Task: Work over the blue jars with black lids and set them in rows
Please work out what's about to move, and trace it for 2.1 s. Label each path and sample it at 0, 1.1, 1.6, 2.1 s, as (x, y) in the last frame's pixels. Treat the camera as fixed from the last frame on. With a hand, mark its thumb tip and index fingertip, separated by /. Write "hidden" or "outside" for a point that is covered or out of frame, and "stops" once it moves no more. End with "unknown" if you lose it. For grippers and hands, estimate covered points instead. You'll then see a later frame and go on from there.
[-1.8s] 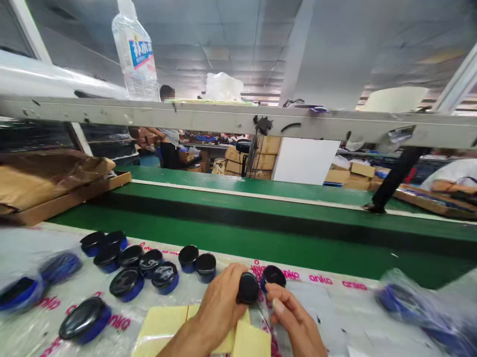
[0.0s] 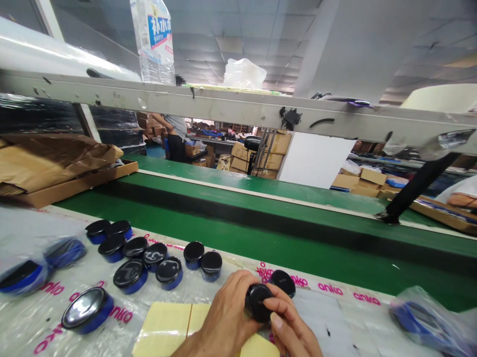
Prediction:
blue jar with black lid: (259, 302) (259, 304) (259, 305) (264, 311)

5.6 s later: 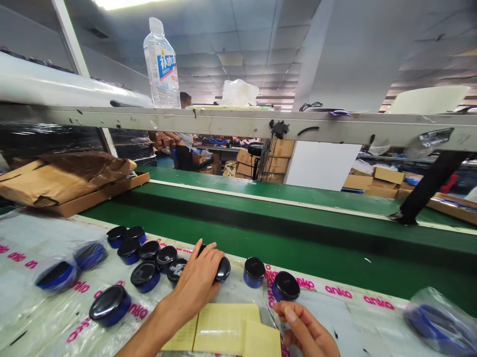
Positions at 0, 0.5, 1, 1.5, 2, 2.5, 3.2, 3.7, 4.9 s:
blue jar with black lid: (220, 269) (250, 303) (248, 296) (268, 314) (262, 312) stops
left hand: (209, 280)/(227, 262) (246, 317)/(253, 281) (268, 307)/(249, 284) (268, 347)/(272, 295) (262, 320)/(262, 298) (258, 325)/(265, 299) (256, 325)/(265, 296) (256, 327)/(265, 296) (258, 328)/(266, 297)

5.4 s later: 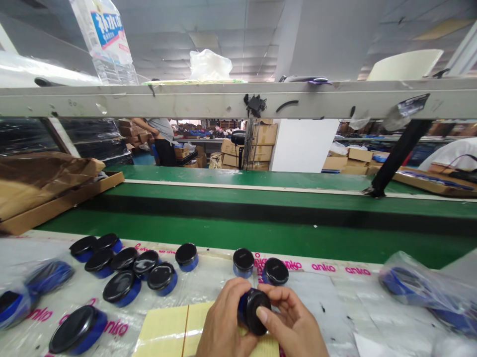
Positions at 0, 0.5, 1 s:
left hand: (250, 322)/(253, 291) (255, 329)/(258, 293) (258, 335)/(260, 293)
right hand: (263, 307)/(268, 304) (264, 298)/(266, 294) (288, 284)/(284, 291)

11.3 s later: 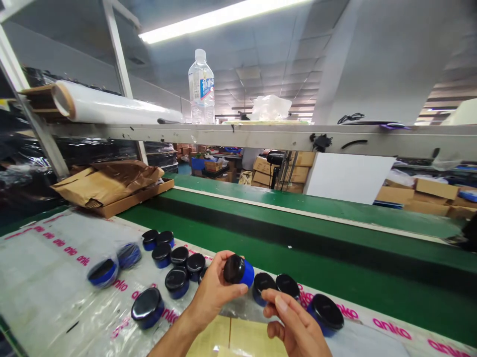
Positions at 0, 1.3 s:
blue jar with black lid: (238, 271) (247, 298)
left hand: (248, 288)/(237, 259) (255, 312)/(247, 284)

